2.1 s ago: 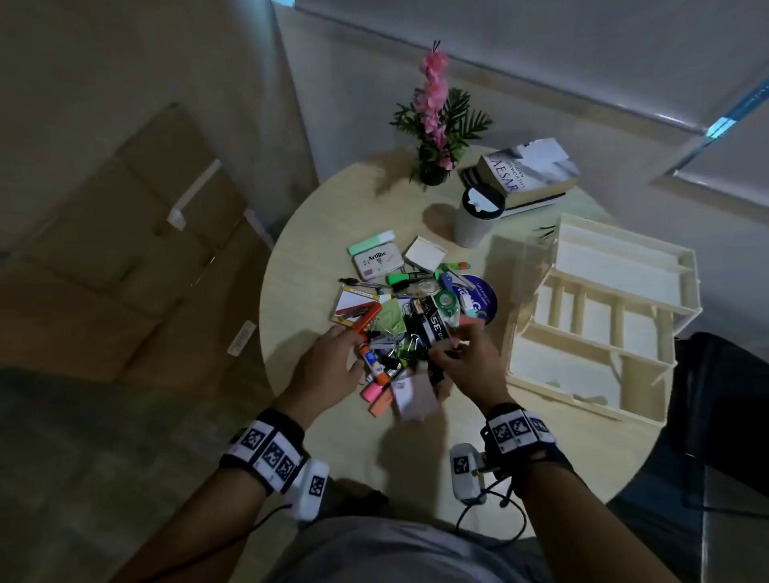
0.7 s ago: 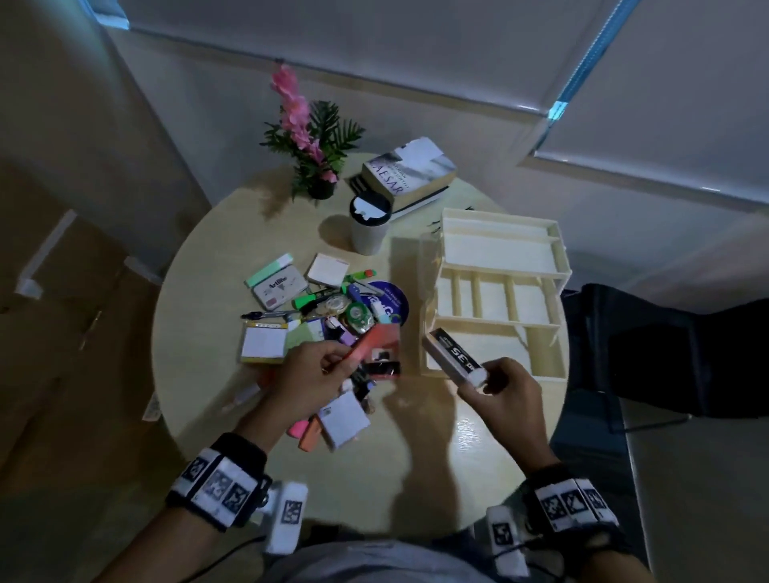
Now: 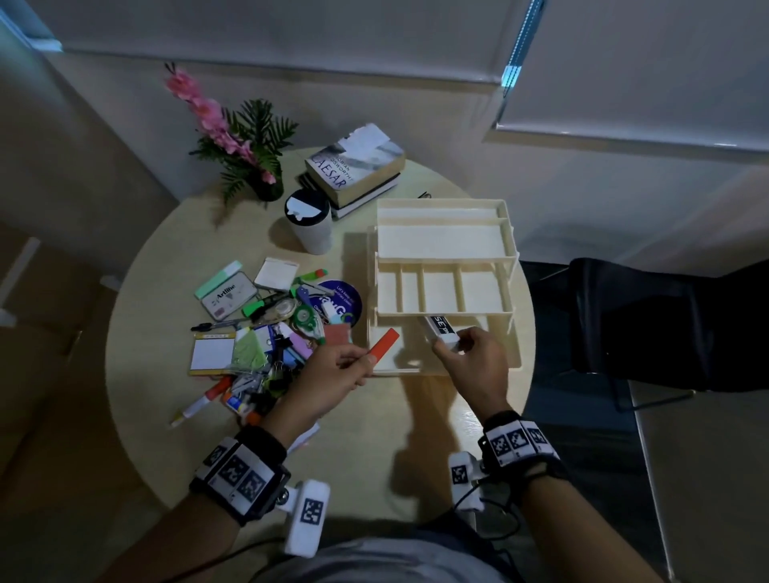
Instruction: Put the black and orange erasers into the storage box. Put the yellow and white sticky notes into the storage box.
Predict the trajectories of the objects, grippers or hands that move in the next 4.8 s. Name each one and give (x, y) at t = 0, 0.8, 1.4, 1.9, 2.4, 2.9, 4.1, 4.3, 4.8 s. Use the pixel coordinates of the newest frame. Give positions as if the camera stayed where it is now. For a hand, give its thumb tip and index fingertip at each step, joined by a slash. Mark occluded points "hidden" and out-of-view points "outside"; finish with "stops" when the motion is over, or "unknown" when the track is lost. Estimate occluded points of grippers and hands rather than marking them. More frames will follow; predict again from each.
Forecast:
black and white eraser: (442, 328) (386, 337) stops
orange eraser: (382, 346) (384, 347) (409, 335) (401, 328) stops
yellow-edged sticky note pad: (211, 353) (211, 353) (211, 353) (211, 353) (215, 350) (218, 352) (280, 336) (344, 332) (449, 338)
white sticky note pad: (276, 274) (276, 274) (276, 274) (276, 274) (276, 274) (276, 274) (333, 337) (377, 344) (470, 333)
left hand: (371, 358)/(375, 359) (377, 359)/(384, 365) (382, 361)/(368, 361) (360, 372)/(356, 368) (211, 368)/(188, 361) (208, 363)/(190, 351) (275, 340)/(261, 327) (347, 344)/(344, 329) (470, 342)/(471, 336)
right hand: (437, 338)/(454, 351) (398, 335)/(396, 351) (409, 330)/(407, 339) (406, 325)/(404, 337) (319, 361)/(333, 373) (278, 285)/(290, 287) (342, 352)/(330, 325) (379, 347)/(369, 328) (479, 351)/(482, 358)

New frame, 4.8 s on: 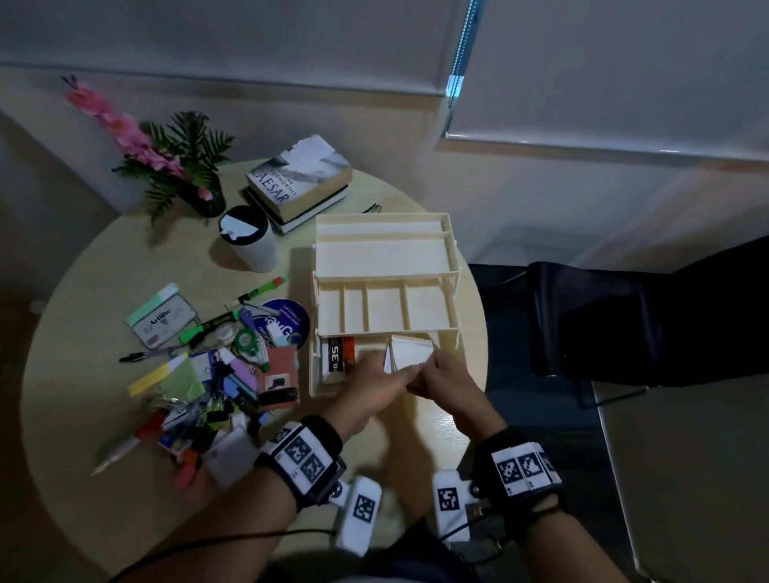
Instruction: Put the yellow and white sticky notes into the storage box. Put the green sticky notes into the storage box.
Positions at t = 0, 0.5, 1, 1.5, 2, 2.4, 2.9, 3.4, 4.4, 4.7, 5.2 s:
yellow-edged sticky note pad: (392, 358) (432, 363) (429, 357) (426, 352) (423, 346) (423, 346) (423, 346) (423, 346) (423, 346) (423, 346) hidden
white sticky note pad: (412, 352) (428, 349) (427, 349) (426, 346) (425, 343) (425, 343) (425, 343) (425, 343) (425, 343) (425, 343) hidden
pale pink sticky note pad: (231, 457) (231, 457) (231, 457) (231, 457) (230, 458) (221, 452) (244, 432) (262, 414) hidden hidden hidden
green sticky note pad: (181, 381) (181, 381) (181, 381) (181, 381) (181, 381) (181, 381) (185, 377) (190, 372) (277, 398) (349, 376) (422, 349)
left hand: (413, 362)/(415, 355) (416, 356)/(411, 351) (419, 354)/(411, 348) (375, 377)/(384, 356) (154, 478)/(166, 471) (119, 406)/(128, 399) (181, 386)/(173, 362) (194, 383)/(176, 366) (286, 371)/(286, 358) (333, 383)/(322, 362) (405, 357)/(408, 354)
right hand: (420, 372)/(423, 379) (466, 393)/(451, 388) (466, 391)/(450, 387) (391, 390)/(378, 386) (213, 476)/(235, 442) (185, 487)/(214, 462) (229, 443)/(240, 438) (256, 419)/(250, 407) (285, 373)/(284, 386) (367, 365)/(357, 387) (443, 360)/(437, 372)

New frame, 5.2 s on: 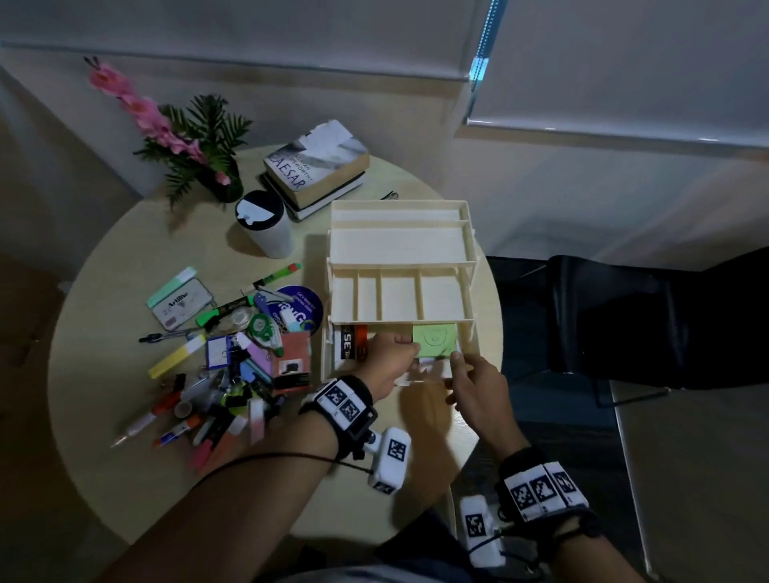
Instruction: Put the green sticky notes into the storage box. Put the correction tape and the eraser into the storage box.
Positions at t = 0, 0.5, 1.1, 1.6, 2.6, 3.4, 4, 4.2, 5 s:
pink and black packet: (291, 361) (291, 361) (302, 351) (300, 358) (327, 365) (304, 361) (398, 364) (442, 347) (445, 341)
small blue and white eraser: (217, 352) (217, 352) (217, 352) (217, 352) (220, 344) (218, 343) (279, 342) (334, 329) (406, 289)
left hand: (418, 348)/(420, 345) (430, 337)/(433, 339) (275, 378)/(295, 372) (183, 402)/(195, 397) (226, 349)/(208, 359) (220, 352)/(204, 358) (275, 344)/(276, 329) (328, 338)/(330, 320) (410, 311)/(403, 302)
right hand: (457, 351)/(450, 363) (450, 384)/(459, 383) (304, 352)/(303, 346) (280, 378)/(298, 341) (308, 383)/(306, 366) (292, 381)/(286, 366) (402, 378)/(400, 380) (451, 358)/(447, 364) (460, 357)/(461, 340)

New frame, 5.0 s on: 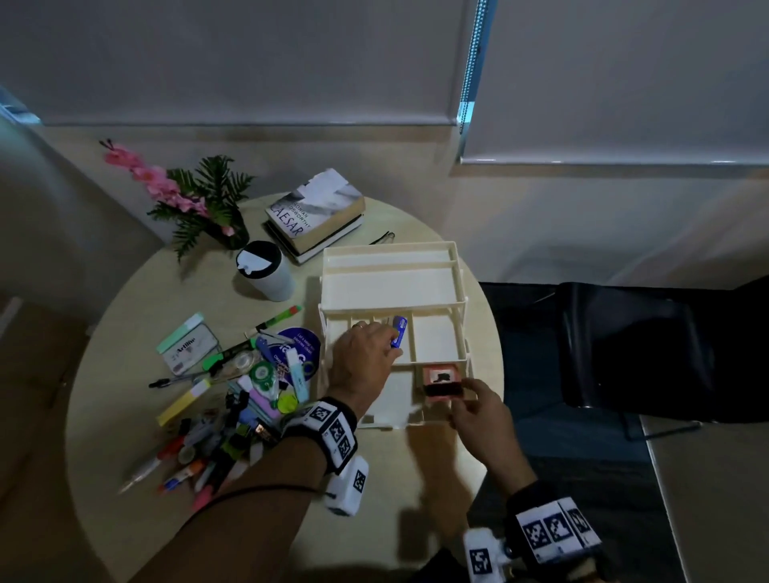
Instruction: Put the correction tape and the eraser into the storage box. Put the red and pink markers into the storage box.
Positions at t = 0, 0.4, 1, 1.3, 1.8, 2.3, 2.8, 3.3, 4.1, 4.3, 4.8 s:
small blue and white eraser: (398, 331) (393, 327) (384, 324) stops
red marker: (154, 463) (154, 463) (154, 463) (161, 459) (172, 453) (165, 445) (204, 431) (229, 395) (330, 303) (335, 284) (363, 251)
pastel pink highlighter: (252, 482) (252, 482) (252, 482) (252, 482) (251, 478) (261, 471) (256, 477) (270, 451) (423, 304) (427, 286) (415, 280)
left hand: (402, 354)/(395, 345) (396, 339)/(386, 329) (305, 362)/(304, 359) (183, 422)/(180, 414) (138, 485)/(136, 472) (135, 474)/(135, 458) (176, 460)/(181, 441) (205, 421)/(208, 411) (313, 323)/(314, 307) (317, 300)/(321, 285) (344, 256)/(349, 241)
right hand: (454, 400)/(455, 381) (427, 373)/(415, 369) (385, 360)/(381, 331) (308, 408)/(295, 408) (233, 512)/(244, 508) (236, 480)/(252, 464) (224, 491)/(248, 487) (271, 490)/(285, 480) (445, 316)/(445, 300) (452, 297)/(448, 289) (445, 286)/(441, 280)

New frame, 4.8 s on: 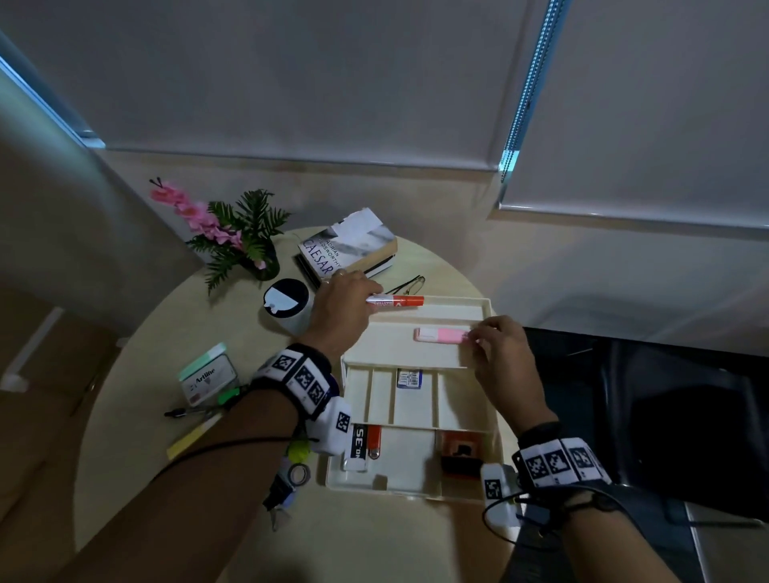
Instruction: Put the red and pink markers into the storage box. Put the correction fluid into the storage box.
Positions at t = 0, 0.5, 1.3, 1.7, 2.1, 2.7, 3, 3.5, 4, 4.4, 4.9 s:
green correction tape dispenser: (274, 422) (274, 422) (274, 422) (272, 425) (271, 428) (298, 444) (282, 432) (302, 433) (295, 435) (271, 440) (279, 440)
white Artline case: (209, 380) (209, 380) (209, 380) (209, 380) (209, 380) (219, 373) (219, 374) (220, 377) (211, 395) (233, 411) (407, 479)
left hand: (372, 306)/(378, 290) (382, 305)/(380, 298) (159, 481)/(159, 474) (171, 490)/(178, 482) (203, 435)/(219, 414) (201, 399)/(204, 377) (194, 404)/(204, 383) (208, 404)/(202, 383) (211, 427)/(184, 392) (231, 451)/(208, 410) (345, 520)/(340, 476)
right hand: (476, 347)/(471, 340) (475, 337)/(478, 334) (267, 456)/(274, 446) (235, 427)/(265, 410) (219, 445)/(255, 432) (268, 475)/(278, 454) (230, 443)/(261, 442) (272, 459)/(283, 443) (270, 461)/(269, 455) (225, 458)/(231, 461) (406, 485)/(402, 498)

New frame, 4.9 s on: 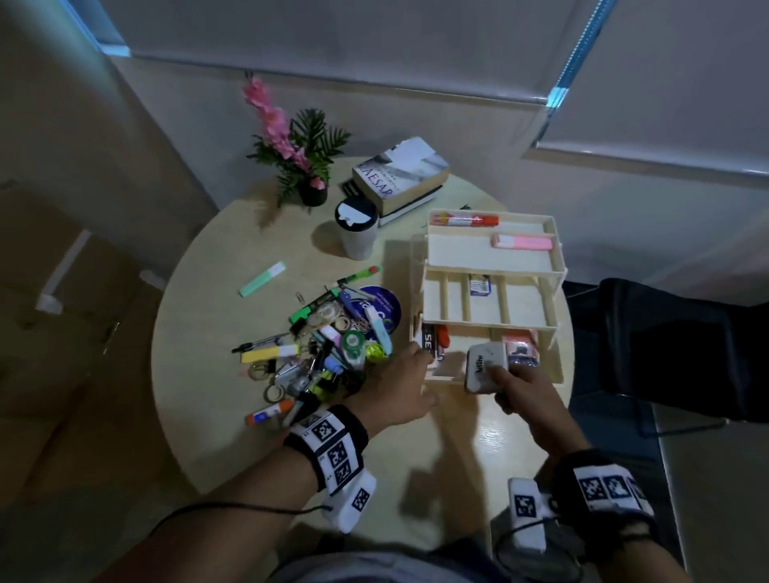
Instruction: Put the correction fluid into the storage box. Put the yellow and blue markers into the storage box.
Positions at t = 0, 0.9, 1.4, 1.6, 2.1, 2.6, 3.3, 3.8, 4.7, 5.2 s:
white Artline case: (485, 367) (464, 353) (468, 352) (470, 351) stops
yellow highlighter: (269, 353) (269, 353) (269, 353) (269, 353) (269, 353) (269, 353) (277, 352) (280, 343) (458, 359) (469, 307)
light blue highlighter: (379, 328) (379, 328) (379, 328) (379, 328) (379, 328) (376, 319) (380, 320) (386, 332) (496, 345) (531, 319)
left hand: (443, 394)/(430, 364) (447, 390)/(441, 363) (447, 392)/(440, 365) (446, 390)/(441, 366) (334, 407)/(334, 398) (252, 394)/(257, 387) (268, 357)/(263, 347) (264, 346)/(264, 344) (450, 368)/(444, 364) (463, 319)/(463, 308)
right hand: (491, 368)/(485, 380) (471, 360)/(469, 348) (459, 352)/(470, 339) (460, 351)/(466, 349) (399, 373)/(394, 368) (375, 369)/(380, 338) (382, 370)/(380, 352) (390, 361)/(387, 359) (499, 358)/(500, 359) (553, 338)/(555, 329)

